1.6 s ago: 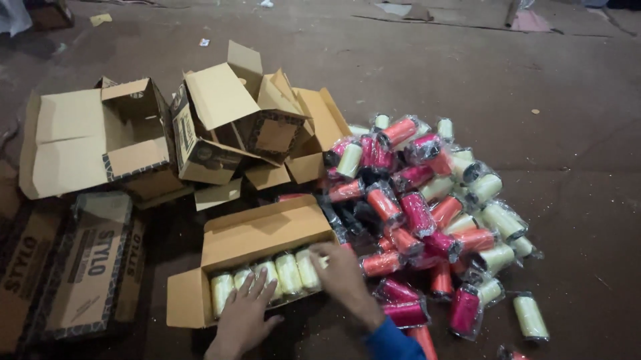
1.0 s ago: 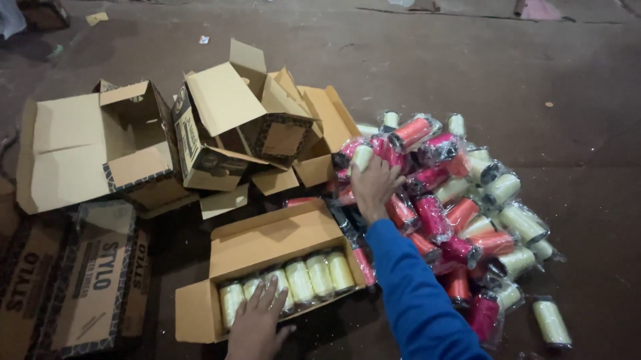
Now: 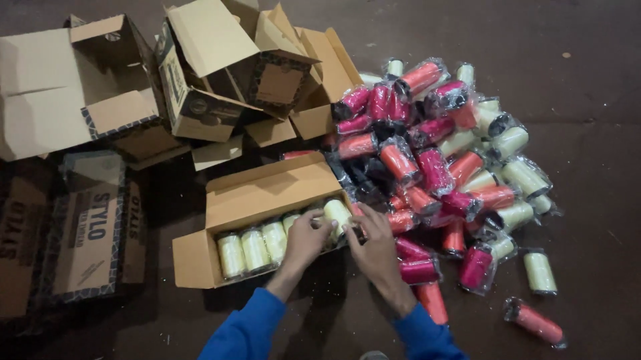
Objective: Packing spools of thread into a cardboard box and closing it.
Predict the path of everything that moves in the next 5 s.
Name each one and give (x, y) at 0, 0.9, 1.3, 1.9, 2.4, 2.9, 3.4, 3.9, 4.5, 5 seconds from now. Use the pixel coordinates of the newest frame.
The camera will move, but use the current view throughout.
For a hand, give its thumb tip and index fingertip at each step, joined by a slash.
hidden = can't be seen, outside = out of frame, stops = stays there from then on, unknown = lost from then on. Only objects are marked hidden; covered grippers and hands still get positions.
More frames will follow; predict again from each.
pale yellow thread spool: (457, 144) (457, 144) (457, 144) (457, 144) (454, 142) (468, 160) (389, 188) (391, 192) hidden hidden
pale yellow thread spool: hidden hidden hidden hidden hidden (492, 135) (492, 135) (478, 136) (380, 192) (389, 195)
left hand: (336, 224)/(325, 214) (337, 225)/(333, 217) (347, 241)/(330, 217) (345, 239)/(329, 214) (344, 238)/(330, 214) (341, 231)/(331, 215) (400, 183)/(384, 182) (406, 182)/(392, 186) (400, 199)/(377, 194) (398, 214)/(369, 194)
right hand: (344, 228)/(352, 221) (346, 234)/(348, 221) (396, 197)/(393, 200) (454, 135)/(459, 161) (459, 146)/(455, 150) (492, 160)/(488, 160) (425, 164)/(435, 155) (476, 154)/(487, 133) (379, 215)/(391, 192) (477, 172)/(489, 168)

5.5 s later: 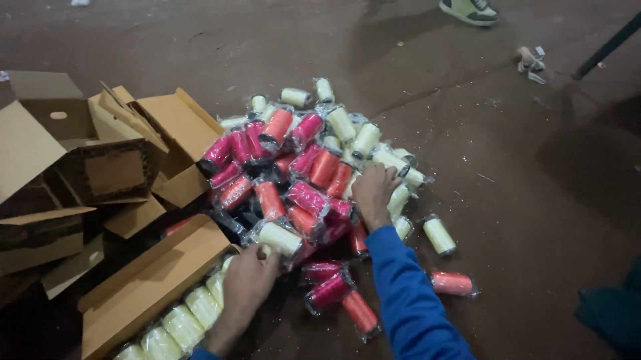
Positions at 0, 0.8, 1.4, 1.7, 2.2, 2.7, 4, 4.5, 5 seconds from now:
pale yellow thread spool: (355, 185) (281, 214) (278, 221) (278, 221) (278, 221) (278, 221) (245, 229) (203, 286) (224, 295)
pale yellow thread spool: (398, 200) (398, 200) (399, 203) (395, 206) (401, 210) (376, 209) (280, 218) stops
pale yellow thread spool: (402, 229) (402, 229) (390, 236) (387, 240) (391, 237) (395, 219) (307, 220) stops
left hand: (277, 249)/(269, 256) (299, 226)/(265, 205) (396, 227)/(397, 194) (393, 224)/(383, 191) (400, 237)/(386, 193) (392, 232)/(366, 196) (267, 226)/(227, 216) (207, 282)/(181, 284) (227, 294)/(225, 308)
right hand: (369, 181)/(362, 181) (337, 202)/(348, 194) (400, 223)/(410, 232) (392, 230)/(393, 235) (404, 235)/(400, 233) (416, 210)/(415, 209) (299, 235)/(308, 218) (261, 271)/(261, 260) (253, 278)/(245, 265)

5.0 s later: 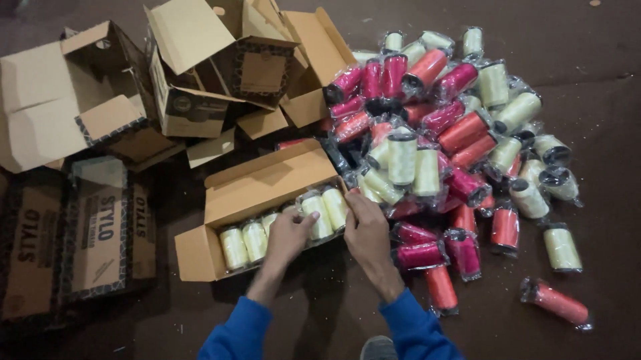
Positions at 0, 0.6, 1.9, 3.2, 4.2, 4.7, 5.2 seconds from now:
pale yellow thread spool: (402, 158) (402, 158) (402, 158) (401, 156) (297, 219) (300, 220) (294, 220)
left hand: (321, 215)/(313, 226) (316, 223)/(306, 214) (302, 236)/(313, 218) (304, 234)/(305, 217) (298, 221)/(292, 218) (297, 223)/(298, 230) (295, 220)/(275, 211)
right hand: (349, 209)/(345, 194) (343, 215)/(344, 199) (309, 245)/(309, 224) (406, 160)/(408, 164) (318, 225)/(325, 204) (317, 219)/(324, 205) (322, 227)/(326, 202)

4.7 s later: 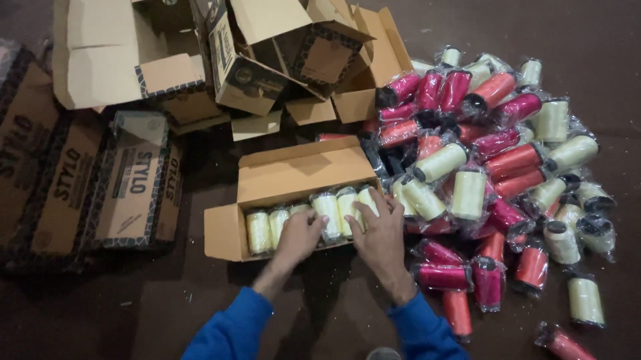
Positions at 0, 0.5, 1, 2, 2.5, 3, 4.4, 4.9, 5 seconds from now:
pale yellow thread spool: (441, 163) (441, 163) (441, 163) (441, 163) (441, 163) (441, 163) (303, 211) (299, 215) (298, 216)
left hand: (325, 218)/(322, 225) (328, 215)/(307, 202) (336, 248)/(323, 208) (351, 250)/(327, 200) (311, 243)/(302, 191) (337, 248)/(322, 228) (318, 216)/(290, 201) (307, 221)/(287, 210) (305, 227)/(284, 210)
right hand: (346, 219)/(356, 207) (351, 228)/(360, 204) (357, 229)/(359, 213) (355, 226)/(357, 206) (319, 236)/(315, 210) (357, 213)/(352, 197) (321, 201)/(322, 196) (328, 230)/(333, 219) (328, 231)/(333, 220)

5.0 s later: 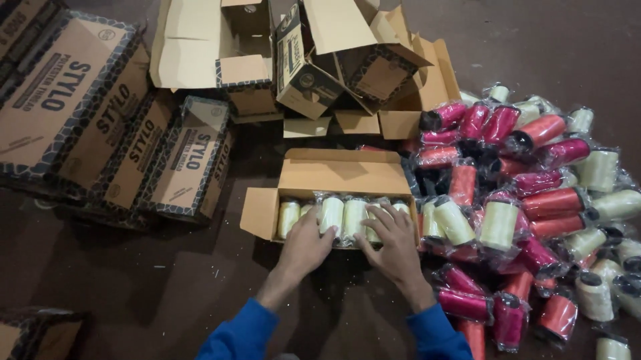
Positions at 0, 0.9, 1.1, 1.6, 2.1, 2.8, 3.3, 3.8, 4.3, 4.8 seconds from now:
pale yellow thread spool: (454, 222) (454, 222) (454, 222) (450, 212) (443, 207) (315, 211) (310, 213) stops
left hand: (336, 225)/(318, 207) (331, 246)/(330, 215) (346, 253)/(327, 215) (350, 252)/(326, 218) (351, 247)/(325, 218) (322, 224)/(302, 200) (319, 225)/(298, 202) (320, 227)/(304, 207) (315, 249)/(312, 218) (314, 247)/(315, 219)
right hand: (356, 236)/(361, 226) (359, 235)/(355, 217) (359, 237)/(355, 215) (427, 214)/(445, 199) (433, 213)/(458, 199) (345, 206)/(347, 195) (328, 248)/(326, 228) (327, 248)/(326, 228) (341, 250)/(324, 222) (341, 253)/(326, 223)

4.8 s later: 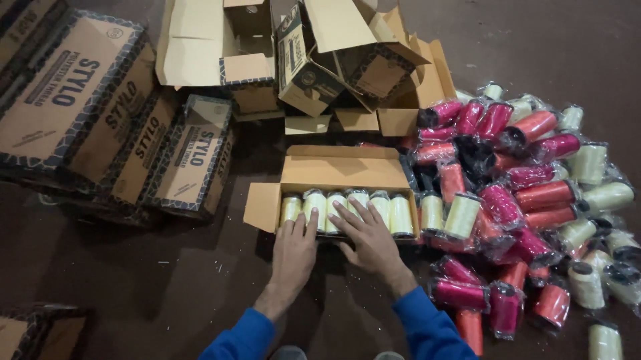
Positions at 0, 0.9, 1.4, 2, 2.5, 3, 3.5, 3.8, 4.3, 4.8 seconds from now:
pale yellow thread spool: (462, 216) (462, 216) (462, 216) (462, 216) (462, 216) (460, 214) (460, 212) (461, 208) (326, 206) (289, 203)
left hand: (315, 239)/(315, 212) (319, 243)/(313, 216) (327, 243)/(317, 213) (330, 244)/(317, 214) (329, 244)/(317, 215) (328, 241)/(315, 213) (332, 240)/(315, 213) (326, 238)/(311, 213) (308, 237)/(295, 213) (300, 215)/(281, 195)
right hand: (341, 245)/(326, 215) (345, 247)/(326, 215) (355, 247)/(353, 203) (358, 252)/(352, 209) (415, 216)/(433, 204) (438, 217)/(481, 207) (436, 209)/(480, 203) (442, 207)/(482, 199) (318, 211)/(344, 186) (308, 228)/(304, 206)

